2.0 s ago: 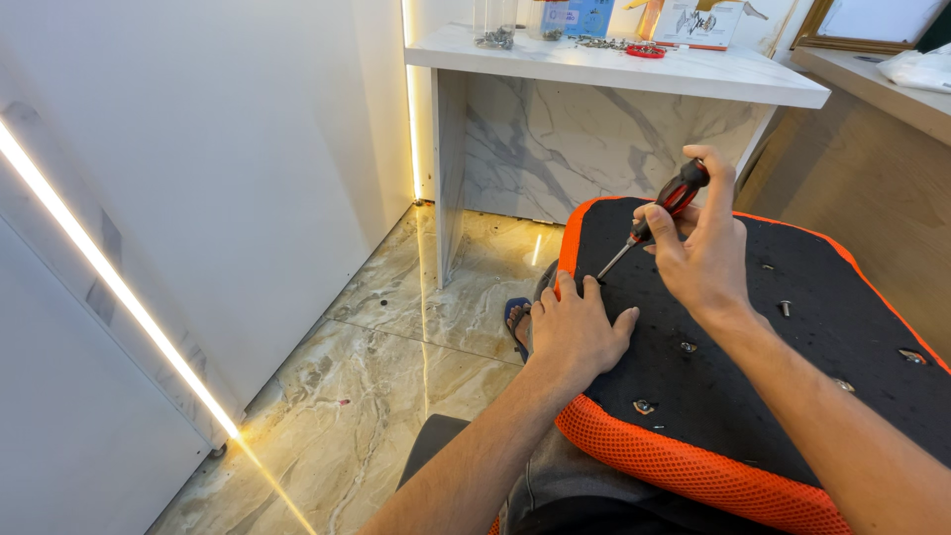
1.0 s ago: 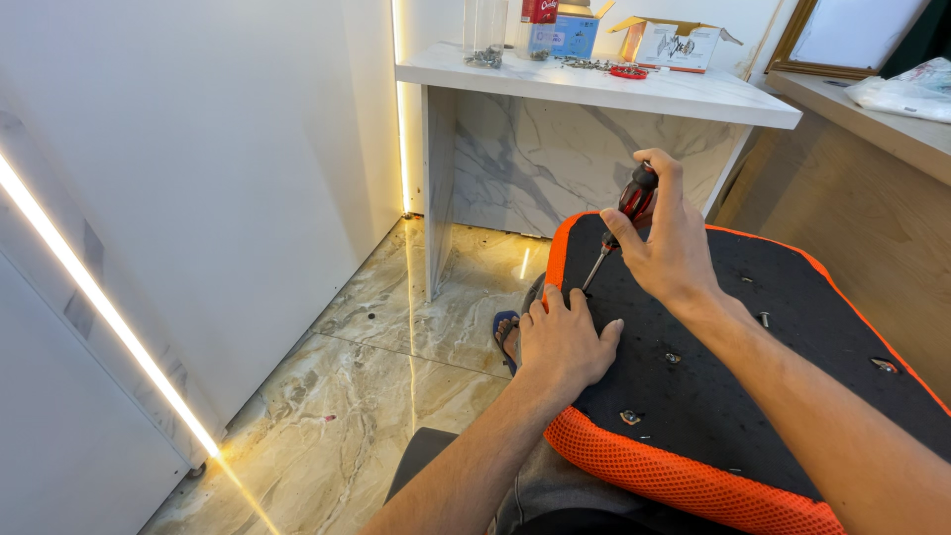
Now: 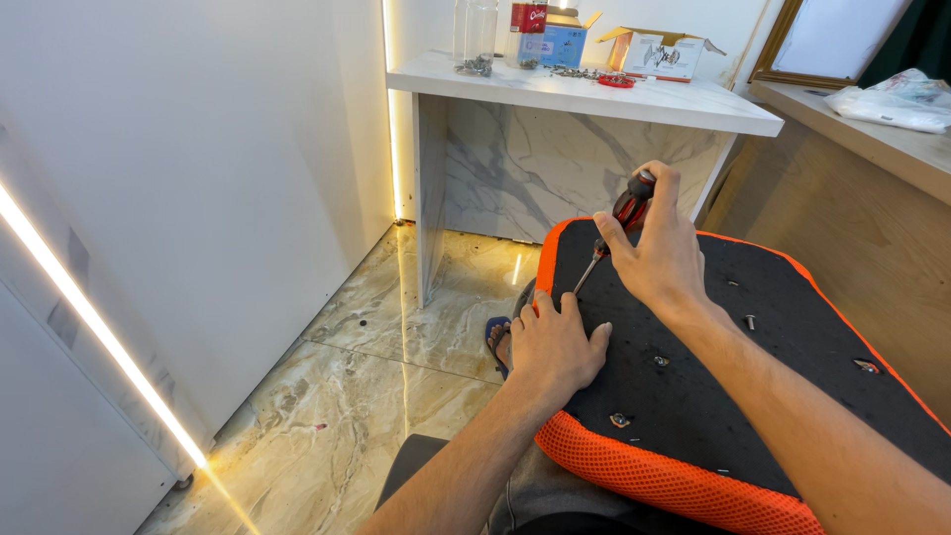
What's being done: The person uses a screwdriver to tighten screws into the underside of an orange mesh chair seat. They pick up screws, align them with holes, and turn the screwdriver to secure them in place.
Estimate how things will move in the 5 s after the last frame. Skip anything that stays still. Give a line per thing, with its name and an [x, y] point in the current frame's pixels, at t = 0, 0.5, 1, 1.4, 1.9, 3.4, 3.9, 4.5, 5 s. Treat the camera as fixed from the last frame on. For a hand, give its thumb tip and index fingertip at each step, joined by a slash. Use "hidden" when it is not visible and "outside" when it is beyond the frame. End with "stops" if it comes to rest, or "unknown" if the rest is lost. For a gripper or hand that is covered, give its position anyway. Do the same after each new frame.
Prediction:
red and black screwdriver: [618, 223] [599, 217] [618, 219] [733, 290] [763, 307] [871, 388] [870, 379] [890, 386] [897, 384]
orange mesh chair seat with black underside: [716, 367] [716, 366] [715, 366] [716, 366] [720, 363] [692, 375] [697, 377] [681, 384] [681, 386]
left hand: [608, 330]/[563, 305] [610, 330]/[562, 302] [608, 329]/[563, 303] [607, 326]/[566, 290] [611, 314]/[566, 274] [573, 314]/[538, 284] [728, 374]/[678, 318] [688, 362]/[700, 356] [696, 351]/[704, 342]
right hand: [600, 217]/[645, 173] [583, 222]/[619, 162] [604, 220]/[642, 167] [727, 250]/[724, 263] [738, 307]/[771, 282] [836, 367]/[838, 376] [854, 337]/[844, 358] [931, 348]/[885, 356] [935, 355]/[895, 358]

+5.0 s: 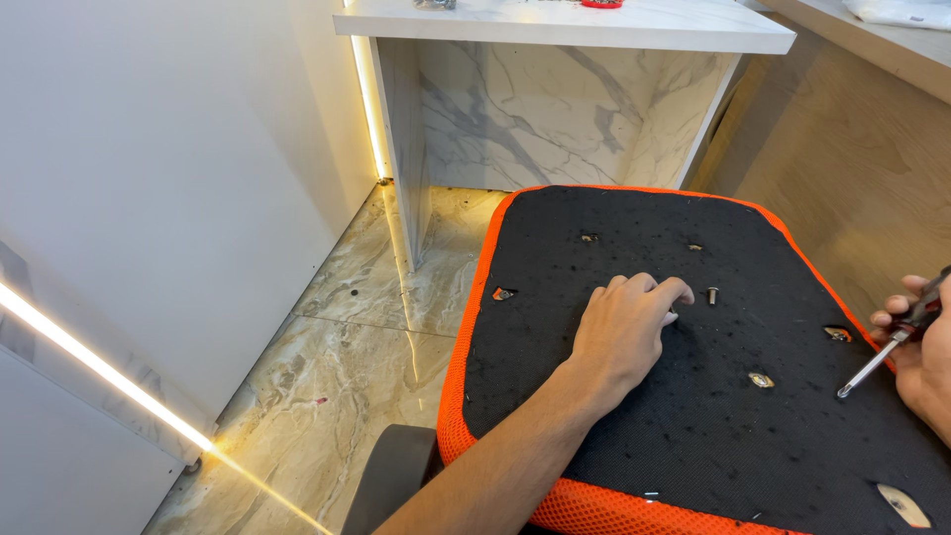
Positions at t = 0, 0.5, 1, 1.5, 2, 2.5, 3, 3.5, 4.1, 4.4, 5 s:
red and black screwdriver: [909, 322] [901, 324] [874, 325] [858, 344] [832, 328] [861, 332] [862, 323] [880, 323] [877, 324] [897, 326] [896, 325]
orange mesh chair seat with black underside: [669, 342] [665, 340] [659, 341] [660, 338] [646, 323] [637, 324] [643, 321] [649, 326] stops
small dark screw: hidden [749, 311] [711, 352] [612, 396] [577, 327] [695, 377] [837, 438] [846, 448] [869, 464] [872, 466] [885, 469]
left hand: [674, 314]/[684, 302] [754, 326]/[756, 312] [736, 365]/[717, 352] [636, 396]/[602, 385] [596, 326]/[571, 322] [823, 437]/[816, 425] [847, 450]/[808, 419] [857, 463]/[820, 441] [869, 469]/[839, 457] [869, 468]/[846, 451] [890, 486]/[850, 456]
right hand: outside/[910, 294] [944, 285]/[897, 291] [893, 287]/[856, 309] [865, 308]/[838, 336] [856, 293]/[819, 313] [912, 305]/[874, 320] [912, 296]/[873, 308] [941, 296]/[901, 310] [945, 295]/[897, 309] outside/[930, 305] outside/[935, 295]

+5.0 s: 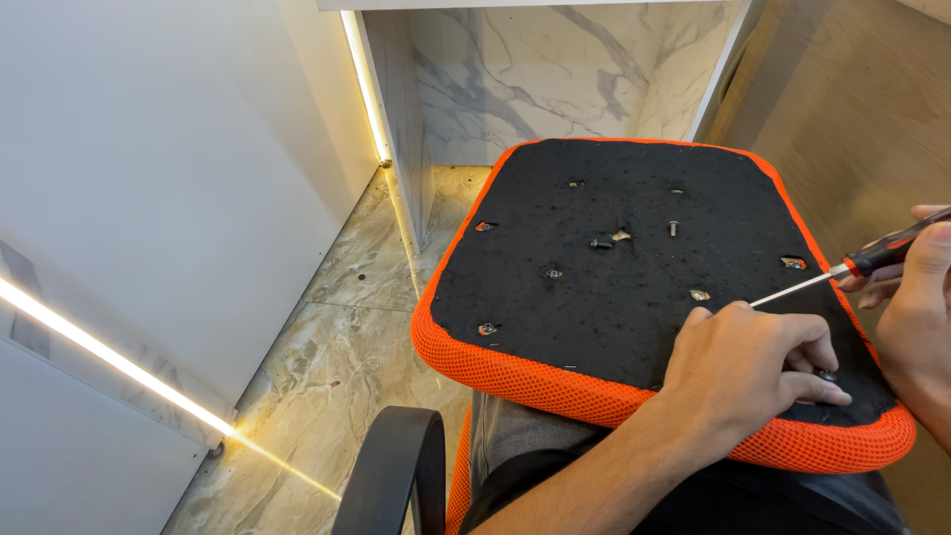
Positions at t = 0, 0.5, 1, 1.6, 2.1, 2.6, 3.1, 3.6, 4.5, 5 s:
red and black screwdriver: [871, 259] [870, 258] [872, 259] [866, 255] [862, 256] [904, 266] [926, 273] [906, 266] [889, 245] [883, 246]
small dark screw: [825, 374] [825, 373] [854, 397] [809, 366] [796, 370] [795, 369] [804, 366] [801, 357] [804, 368] [791, 378]
left hand: [847, 403]/[813, 380] [838, 397]/[813, 380] [876, 423]/[838, 405] [817, 385]/[817, 365] [791, 387]/[798, 367] [797, 387]/[789, 370] [808, 393]/[795, 369] [803, 393]/[779, 366] [811, 391]/[785, 376] [839, 431]/[788, 378]
right hand: [946, 229]/[911, 228] [950, 230]/[910, 227] outside/[910, 230] [945, 229]/[900, 235] [941, 232]/[897, 240] outside/[922, 252] outside/[913, 220] [940, 224]/[907, 217] [897, 237]/[928, 142] [870, 247]/[911, 136]

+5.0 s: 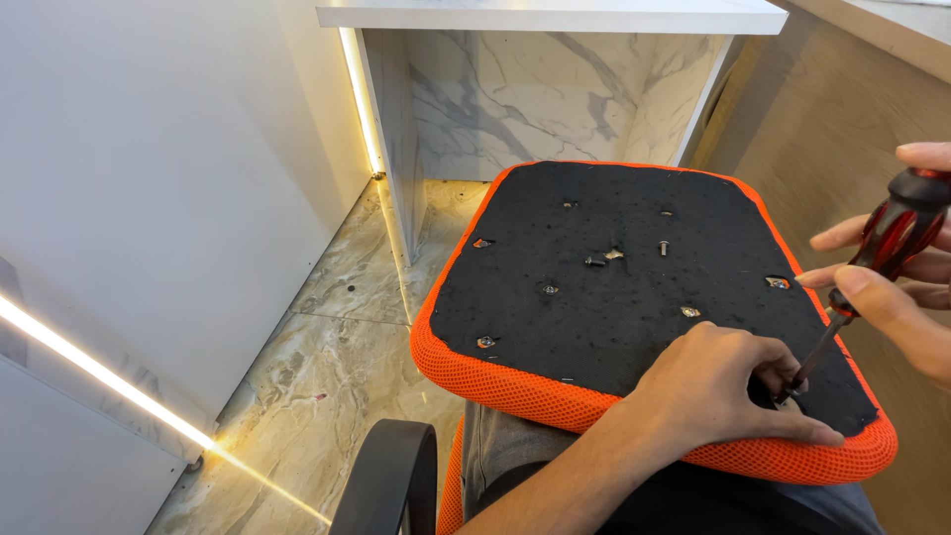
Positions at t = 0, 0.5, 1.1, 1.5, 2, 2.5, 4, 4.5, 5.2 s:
red and black screwdriver: [866, 269] [882, 279] [904, 285] [890, 278] [892, 272] [894, 272] [910, 276] [929, 285] [920, 280]
small dark screw: [783, 395] [800, 387] [817, 380] [802, 363] [796, 368] [787, 375] [810, 398] [816, 399] [801, 391]
left hand: [830, 448]/[779, 395] [833, 492]/[802, 382] [825, 400]/[814, 379] [818, 384]/[805, 374] [813, 392]/[802, 367] [797, 404]/[795, 383] [816, 424]/[819, 397] [834, 434]/[810, 401] [819, 420]/[811, 394]
right hand: [854, 270]/[890, 167] [849, 272]/[894, 180] [892, 253]/[906, 219] [905, 242]/[914, 232] [880, 255]/[901, 243] [873, 262]/[914, 225] [910, 277]/outside [919, 279]/outside [903, 272]/outside

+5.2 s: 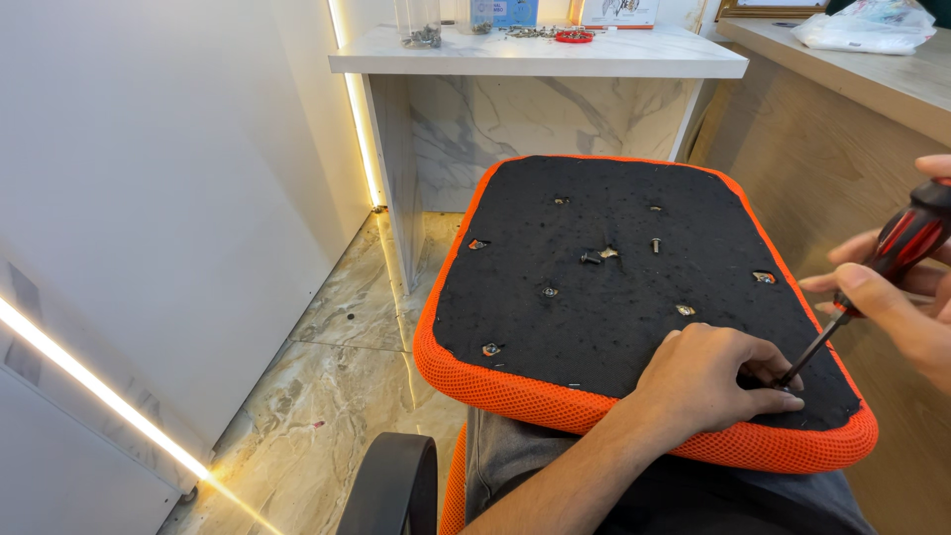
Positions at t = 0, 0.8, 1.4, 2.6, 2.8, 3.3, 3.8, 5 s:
red and black screwdriver: [874, 273] [876, 277] [867, 276] [860, 277] [868, 279] [834, 273] [832, 266] [847, 277]
small dark screw: [779, 383] [779, 387] [782, 390] [780, 390] [779, 389] [780, 391] [783, 392] [793, 398]
left hand: [796, 410]/[788, 387] [721, 347]/[698, 281] [731, 353]/[705, 311] [730, 354]/[704, 312] [731, 353]/[704, 311] [733, 352]/[705, 310] [732, 353]/[702, 310] [731, 359]/[703, 317]
right hand: [858, 267]/[905, 169] [853, 272]/[896, 207] [860, 278]/[840, 260] [857, 264]/[874, 177] [839, 270]/[873, 214] [802, 268]/[853, 176] [809, 256]/[834, 159] [829, 270]/[868, 170]

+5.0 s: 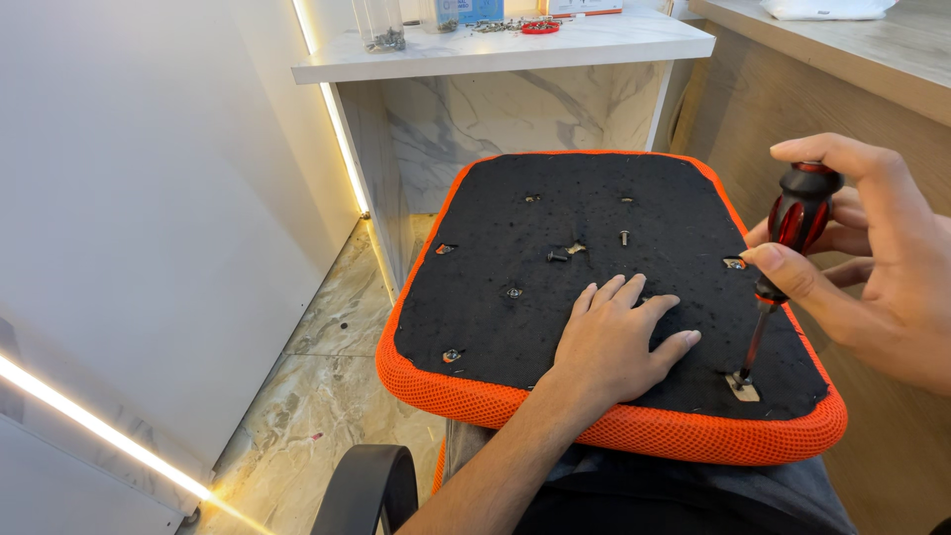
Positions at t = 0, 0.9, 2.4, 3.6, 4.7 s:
red and black screwdriver: [785, 254] [790, 254] [815, 256] [807, 252] [798, 249]
right hand: [768, 248]/[795, 147] [776, 255]/[794, 143] [814, 255]/[828, 137] [789, 248]/[802, 137] [772, 267]/[809, 142]

